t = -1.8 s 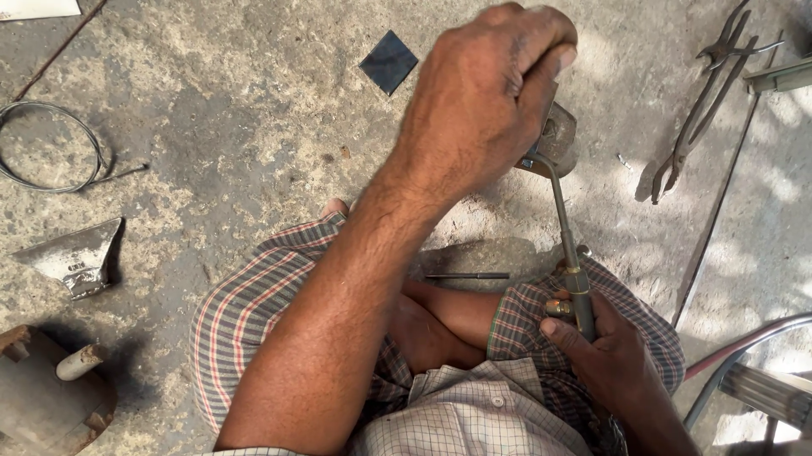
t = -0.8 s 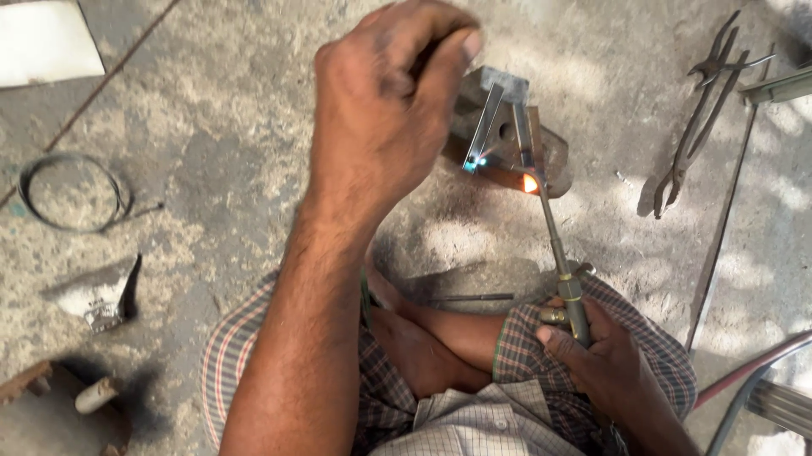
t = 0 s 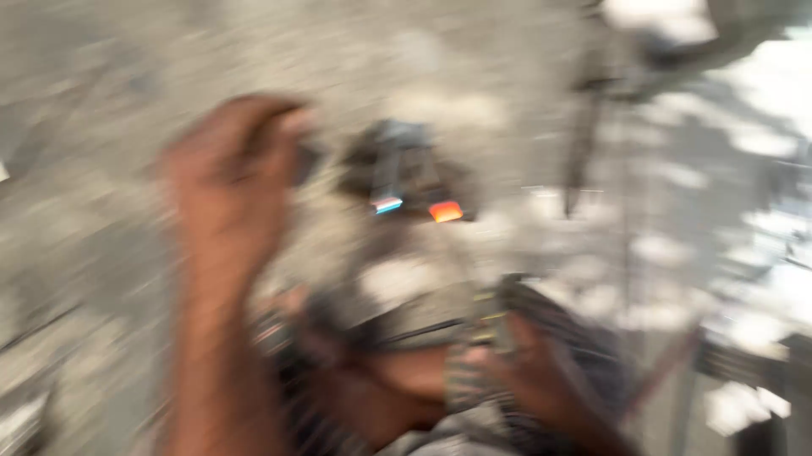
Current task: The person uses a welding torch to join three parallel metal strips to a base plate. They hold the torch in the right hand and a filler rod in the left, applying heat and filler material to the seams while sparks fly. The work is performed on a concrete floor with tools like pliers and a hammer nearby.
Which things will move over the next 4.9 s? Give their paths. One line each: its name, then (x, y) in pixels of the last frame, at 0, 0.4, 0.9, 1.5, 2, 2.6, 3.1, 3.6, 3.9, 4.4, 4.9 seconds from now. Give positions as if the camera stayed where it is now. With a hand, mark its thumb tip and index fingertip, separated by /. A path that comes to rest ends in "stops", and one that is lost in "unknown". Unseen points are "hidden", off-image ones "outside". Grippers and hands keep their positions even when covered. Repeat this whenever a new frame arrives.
gas welding torch: (483, 323) (414, 306) (426, 299) (485, 315) (496, 287) (497, 285) (492, 283) (481, 259) (470, 262) (481, 260) (486, 254)
thin filler rod: hidden hidden hidden hidden (337, 117) (332, 117) (346, 190) (358, 255) (352, 249) (345, 227) (340, 213)
right hand: (469, 353)/(479, 332) (416, 347)/(420, 330) (428, 340)/(430, 329) (473, 345)/(484, 325) (483, 334)/(489, 314) (484, 333)/(490, 318) (484, 329)/(482, 313) (472, 303)/(466, 287) (463, 304)/(461, 297) (482, 308)/(461, 291) (488, 300)/(464, 283)

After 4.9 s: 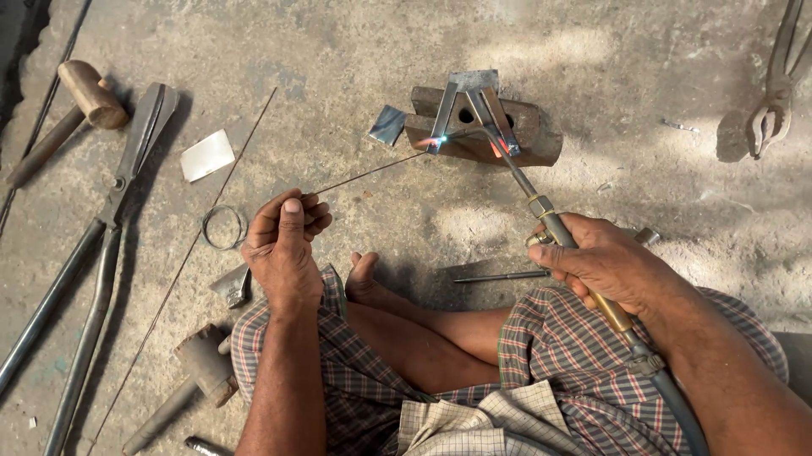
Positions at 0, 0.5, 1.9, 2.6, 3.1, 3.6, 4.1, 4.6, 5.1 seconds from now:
left hand: (292, 204)/(299, 193) (294, 199)/(300, 189) (310, 197)/(317, 187) (318, 194)/(324, 184) (321, 194)/(327, 184) (328, 196)/(333, 185) (335, 197)/(339, 188) stops

